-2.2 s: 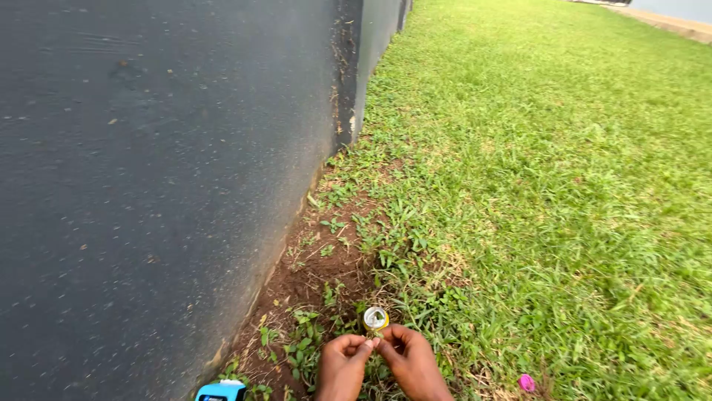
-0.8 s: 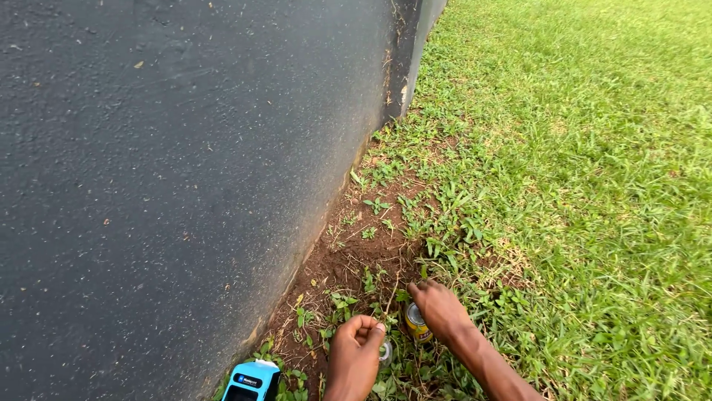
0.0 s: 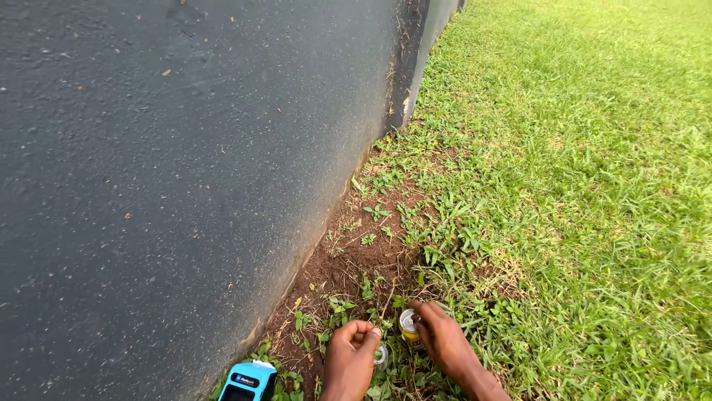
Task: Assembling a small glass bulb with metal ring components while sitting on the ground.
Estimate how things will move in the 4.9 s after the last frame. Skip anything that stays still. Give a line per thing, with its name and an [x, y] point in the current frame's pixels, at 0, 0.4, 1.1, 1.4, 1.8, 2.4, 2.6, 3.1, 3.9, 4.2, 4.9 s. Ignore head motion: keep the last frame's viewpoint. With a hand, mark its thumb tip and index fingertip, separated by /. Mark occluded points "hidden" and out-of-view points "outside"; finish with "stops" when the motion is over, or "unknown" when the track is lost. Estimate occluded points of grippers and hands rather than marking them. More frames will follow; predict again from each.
right hand: [416, 326]/[408, 307] [427, 311]/[421, 295] [424, 326]/[412, 318] [411, 314]/[410, 315] [422, 313]/[422, 286] [431, 329]/[423, 318] [436, 328]/[428, 316] [417, 318]/[413, 301] [427, 308]/[425, 304] [422, 318]/[421, 319] [426, 321]/[424, 316]

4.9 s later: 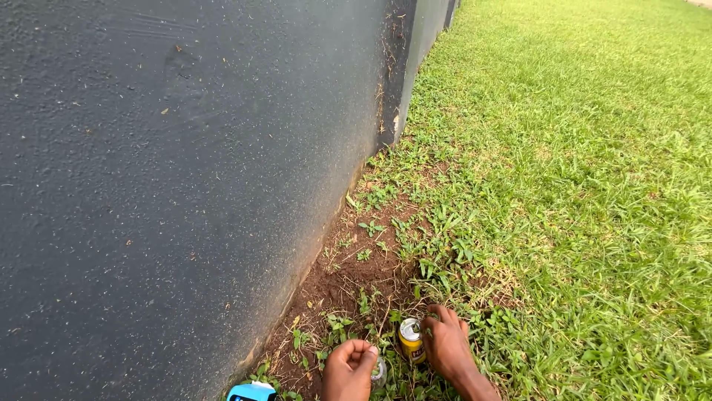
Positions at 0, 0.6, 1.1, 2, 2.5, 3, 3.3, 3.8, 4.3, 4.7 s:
thin plant stem: [384, 323] [382, 319] [387, 327] [417, 348] [408, 341] [414, 350] [413, 351] [396, 337] [412, 356] [412, 356]
left hand: [374, 350]/[374, 352] [372, 346]/[372, 349] [378, 347]/[379, 346] [418, 364]/[419, 370] [409, 358]/[409, 372] [410, 364]/[412, 366] [412, 366]/[412, 369] [398, 355]/[399, 356] [412, 373]/[409, 372] [410, 382]/[405, 384]
right hand: [425, 336]/[422, 330] [417, 344]/[421, 327] [427, 343]/[433, 322] [431, 380]/[434, 361] [425, 379]/[427, 372] [421, 370]/[420, 369] [421, 368]/[418, 368] [421, 368]/[424, 363] [421, 367]/[420, 364] [416, 364]/[413, 375]

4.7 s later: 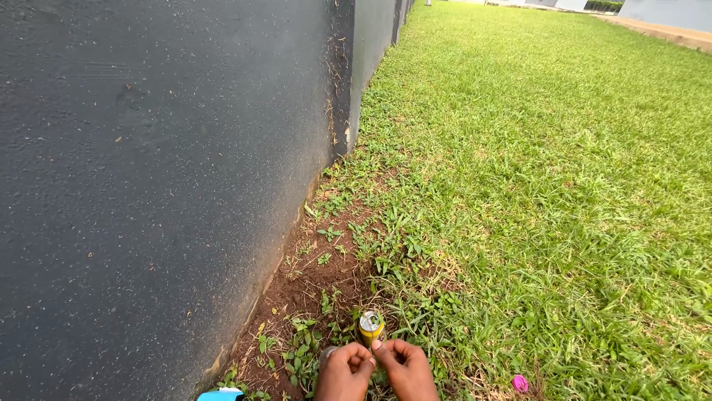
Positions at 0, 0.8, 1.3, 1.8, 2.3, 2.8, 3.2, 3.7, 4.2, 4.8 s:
thin plant stem: [373, 339] [381, 338] [377, 342] [374, 363] [366, 353] [372, 367] [395, 354] [386, 348] [370, 344] [365, 346]
left hand: [372, 362]/[367, 364] [376, 357]/[377, 357] [376, 361]/[377, 363] [363, 375]/[362, 364] [358, 352]/[358, 353] [370, 372]/[367, 376] [390, 356]/[386, 349] [379, 367]/[375, 358] [362, 353]/[363, 349] [360, 349]/[360, 345]
right hand: [377, 345]/[375, 356] [393, 341]/[391, 348] [386, 348]/[385, 355] [380, 361]/[381, 368] [375, 356]/[378, 325] [377, 373]/[373, 363] [401, 356]/[403, 358] [389, 348]/[392, 355] [376, 349]/[373, 350] [374, 353]/[361, 352]

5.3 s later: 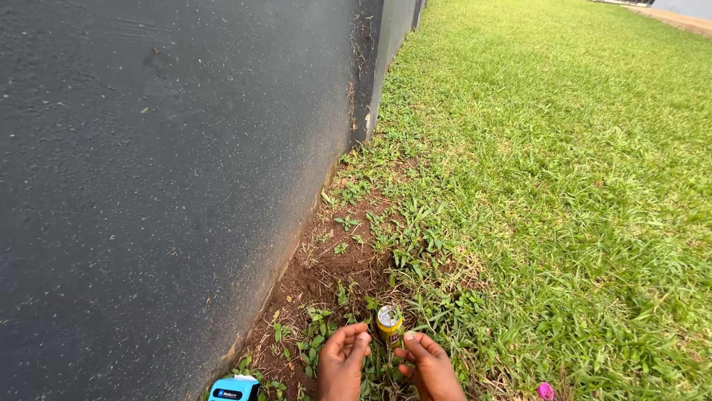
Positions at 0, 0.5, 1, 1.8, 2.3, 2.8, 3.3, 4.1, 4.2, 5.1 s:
thin plant stem: [398, 331] [404, 315] [389, 301] hidden hidden hidden hidden hidden hidden hidden
left hand: [365, 336]/[366, 328] [346, 329]/[348, 320] [340, 332]/[343, 324] [331, 343]/[332, 334] [329, 345]/[330, 337] [327, 348]/[330, 342] [326, 350]/[329, 341] [323, 351]/[330, 343] [324, 351]/[330, 345] [329, 333]/[332, 326]
right hand: [409, 336]/[406, 337] [413, 316]/[407, 320] [391, 300]/[394, 305] [399, 323]/[404, 315] [412, 323]/[403, 322] [401, 319]/[398, 320] [402, 321]/[403, 310] [398, 329]/[397, 324] [400, 329]/[398, 324] [412, 344]/[413, 343]

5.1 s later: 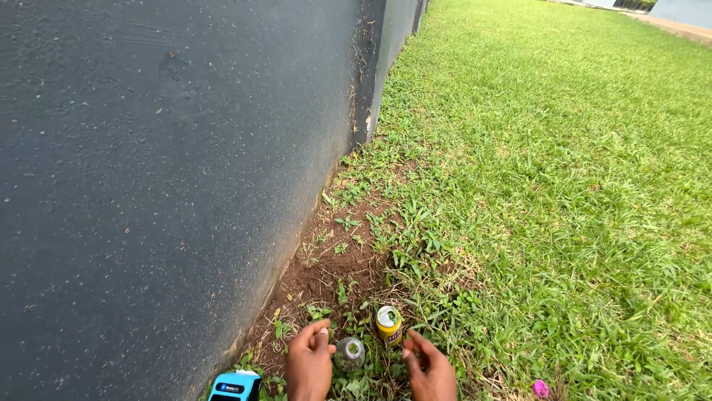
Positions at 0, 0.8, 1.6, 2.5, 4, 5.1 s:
small green leafy sprig: hidden hidden [358, 295] hidden [379, 305] [338, 350]
left hand: [327, 332]/[329, 325] [323, 358]/[324, 349] [307, 344]/[311, 338] [326, 359]/[330, 352] [328, 340]/[329, 333] [330, 341]/[333, 342]
right hand: [409, 344]/[410, 343] [364, 311]/[365, 311] [372, 291]/[368, 291] [387, 348]/[384, 339] [390, 300]/[391, 297] [346, 343]/[339, 343]

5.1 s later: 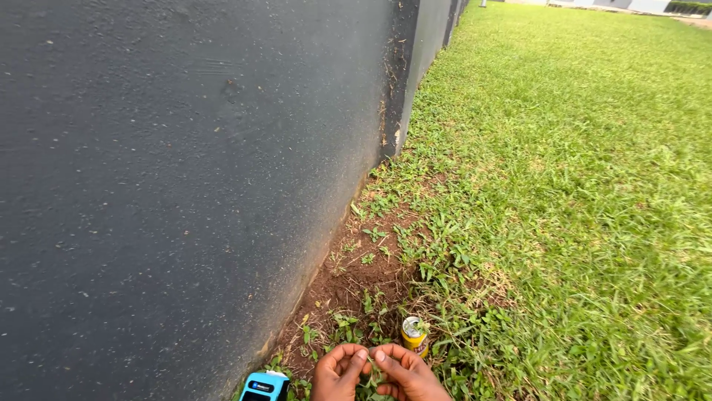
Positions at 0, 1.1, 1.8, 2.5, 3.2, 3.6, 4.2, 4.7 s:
small green leafy sprig: [372, 361] [391, 354] [388, 364] hidden hidden hidden hidden hidden
left hand: [363, 352]/[365, 352] [364, 371]/[361, 359] [387, 385]/[385, 370] [385, 382]/[381, 366] [381, 379]/[380, 365] [380, 378]/[377, 364] [371, 371]/[370, 361] [372, 366]/[372, 354]
right hand: [380, 355]/[372, 354] [397, 353]/[398, 348] [395, 368]/[390, 360] [393, 364]/[387, 357] [387, 364]/[382, 353] [390, 380]/[385, 366] [389, 383]/[386, 360] [395, 367]/[393, 358]

